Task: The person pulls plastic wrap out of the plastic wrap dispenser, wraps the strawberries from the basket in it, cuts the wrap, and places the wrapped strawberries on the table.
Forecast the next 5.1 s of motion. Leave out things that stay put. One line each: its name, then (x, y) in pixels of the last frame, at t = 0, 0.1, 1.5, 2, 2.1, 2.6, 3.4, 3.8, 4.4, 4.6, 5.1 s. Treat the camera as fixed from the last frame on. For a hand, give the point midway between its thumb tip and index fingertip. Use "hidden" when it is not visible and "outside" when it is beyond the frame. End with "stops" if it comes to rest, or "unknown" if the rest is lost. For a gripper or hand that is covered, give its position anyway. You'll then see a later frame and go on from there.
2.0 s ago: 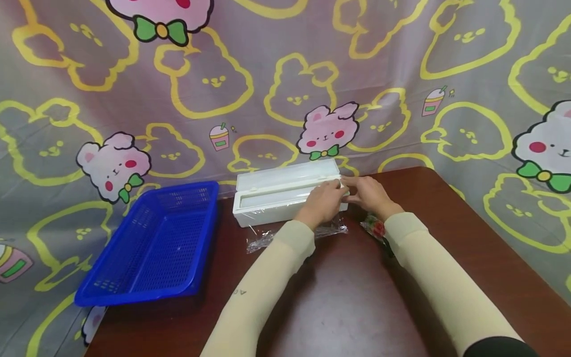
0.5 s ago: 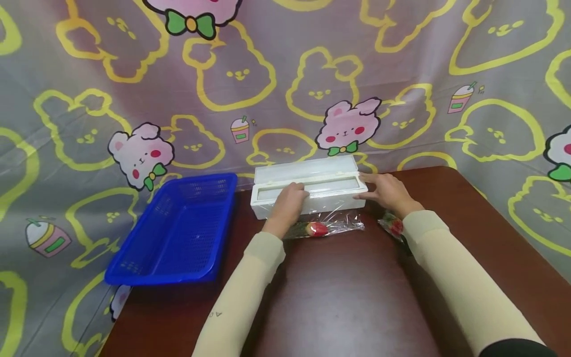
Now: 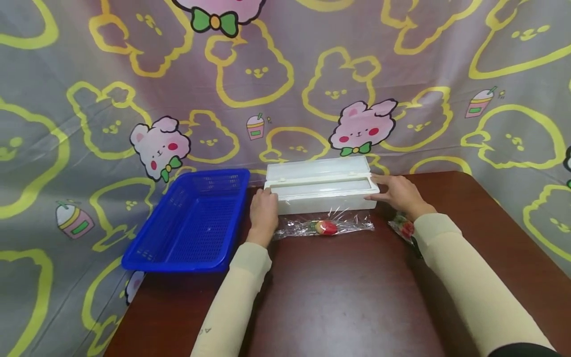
red strawberry with green leaves: (326, 227) (326, 227) (326, 227) (325, 227) (325, 227) (327, 236) (332, 258) (331, 253) (330, 244) stops
clear plastic wrap sheet: (324, 218) (324, 218) (324, 218) (330, 228) (329, 229) (327, 235) (334, 256) (333, 255) (334, 251) (333, 247) (328, 247)
left hand: (271, 201) (269, 199) (289, 223) (283, 236) (283, 236) (281, 244) (282, 264) (280, 258) (280, 244) stops
right hand: (369, 187) (369, 187) (372, 207) (366, 232) (369, 233) (376, 243) (384, 264) (386, 261) (384, 241) (381, 238) (382, 235)

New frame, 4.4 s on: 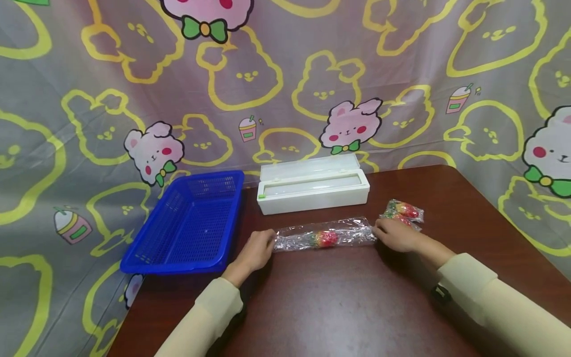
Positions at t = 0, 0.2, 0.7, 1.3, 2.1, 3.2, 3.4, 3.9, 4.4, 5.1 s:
red strawberry with green leaves: (324, 239) (322, 237) (322, 236) (322, 235) (322, 235) (322, 233) (322, 233) (321, 229) (316, 230) (314, 232)
clear plastic wrap sheet: (323, 235) (322, 233) (321, 234) (321, 233) (322, 233) (321, 233) (321, 233) (317, 229) (312, 230) (312, 232)
left hand: (275, 241) (275, 240) (273, 239) (283, 245) (281, 241) (281, 236) (280, 236) (288, 230) (300, 230) (304, 232)
right hand: (374, 233) (372, 230) (372, 228) (360, 243) (361, 237) (361, 230) (360, 229) (339, 223) (320, 233) (315, 233)

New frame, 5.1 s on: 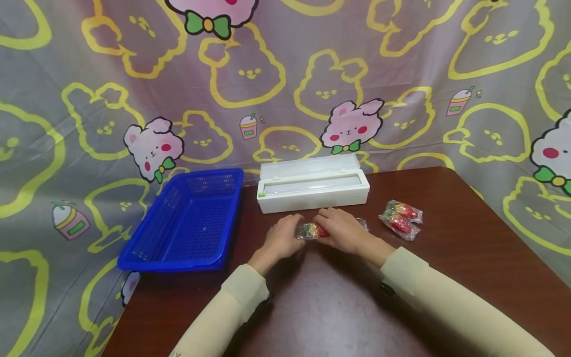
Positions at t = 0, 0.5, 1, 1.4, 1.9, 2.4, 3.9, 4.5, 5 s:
left hand: (304, 232) (313, 230) (315, 231) (317, 225) (315, 224) (314, 230) stops
right hand: (316, 233) (316, 233) (317, 232) (316, 231) (323, 230) (331, 236) (328, 232) (329, 229) (332, 237)

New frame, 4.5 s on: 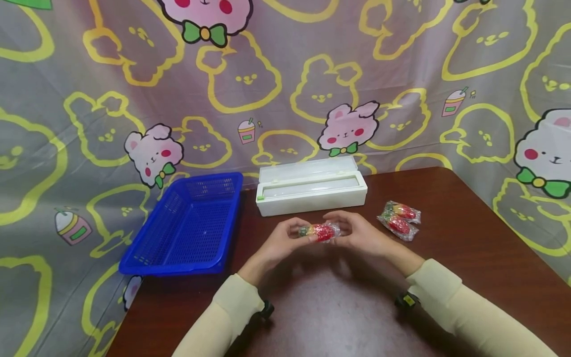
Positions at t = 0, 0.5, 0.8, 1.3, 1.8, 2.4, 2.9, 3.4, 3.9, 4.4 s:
red strawberry with green leaves: (320, 232) (319, 232) (319, 233) (320, 233) (321, 232) (321, 231) (321, 237) (326, 238) (372, 234) (400, 238)
clear plastic wrap sheet: (320, 232) (319, 232) (319, 233) (320, 233) (321, 232) (321, 231) (321, 237) (326, 238) (372, 234) (400, 238)
left hand: (314, 234) (313, 233) (314, 234) (315, 234) (315, 233) (313, 234) (316, 237) (316, 240) (361, 233) (389, 236)
right hand: (326, 230) (329, 238) (326, 236) (327, 236) (327, 235) (325, 236) (327, 239) (334, 241) (380, 239) (408, 243)

